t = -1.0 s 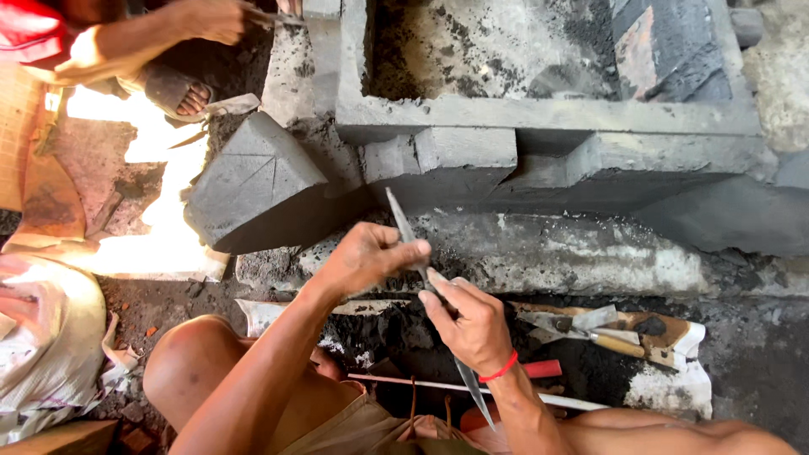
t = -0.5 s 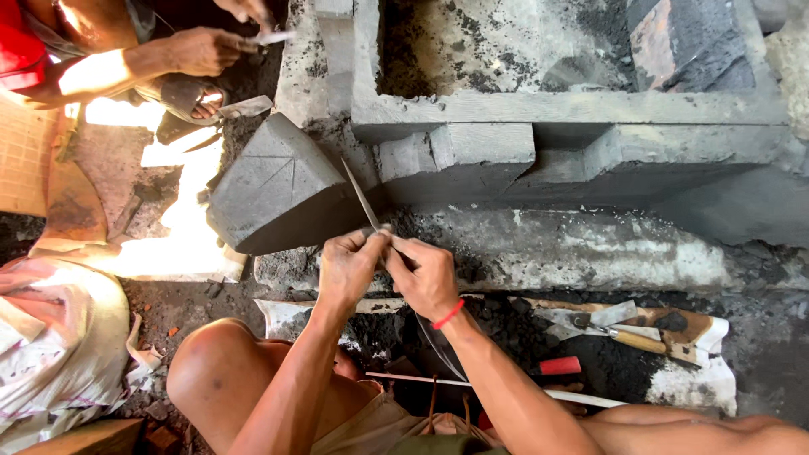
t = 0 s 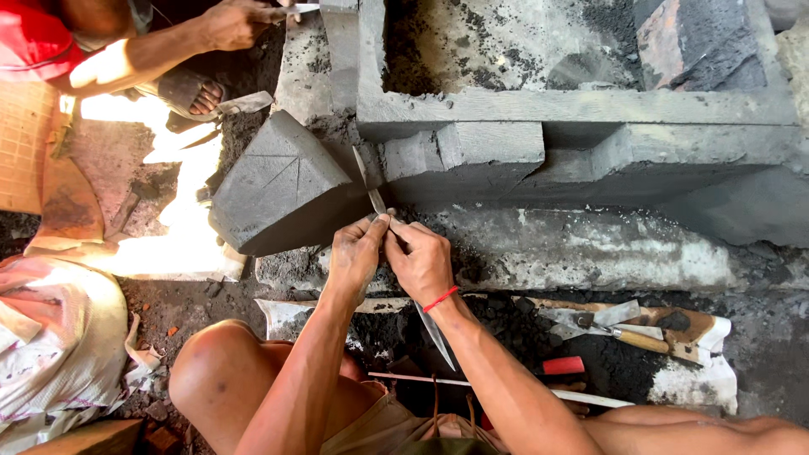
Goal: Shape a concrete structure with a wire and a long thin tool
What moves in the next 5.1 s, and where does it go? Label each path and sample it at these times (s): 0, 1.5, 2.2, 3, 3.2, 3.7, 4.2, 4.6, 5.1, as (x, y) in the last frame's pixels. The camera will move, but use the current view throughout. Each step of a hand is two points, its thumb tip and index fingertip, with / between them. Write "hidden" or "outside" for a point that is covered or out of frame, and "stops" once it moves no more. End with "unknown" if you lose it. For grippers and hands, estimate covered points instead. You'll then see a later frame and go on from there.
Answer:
long thin metal carving blade: (401, 259) (440, 327) (397, 279) (391, 276) (390, 272) (399, 267) (399, 271) (398, 273) (398, 264)
left hand: (394, 210)/(403, 232) (398, 228)/(408, 247) (387, 223)/(393, 236) (381, 228)/(381, 250) (380, 223)/(378, 250) (391, 203)/(389, 232) (390, 202)/(396, 220) (391, 201)/(393, 224) (394, 206)/(400, 225)
right hand: (389, 233)/(383, 220) (421, 306)/(423, 286) (381, 255)/(379, 241) (378, 244)/(373, 232) (378, 242)/(373, 232) (386, 230)/(382, 219) stops

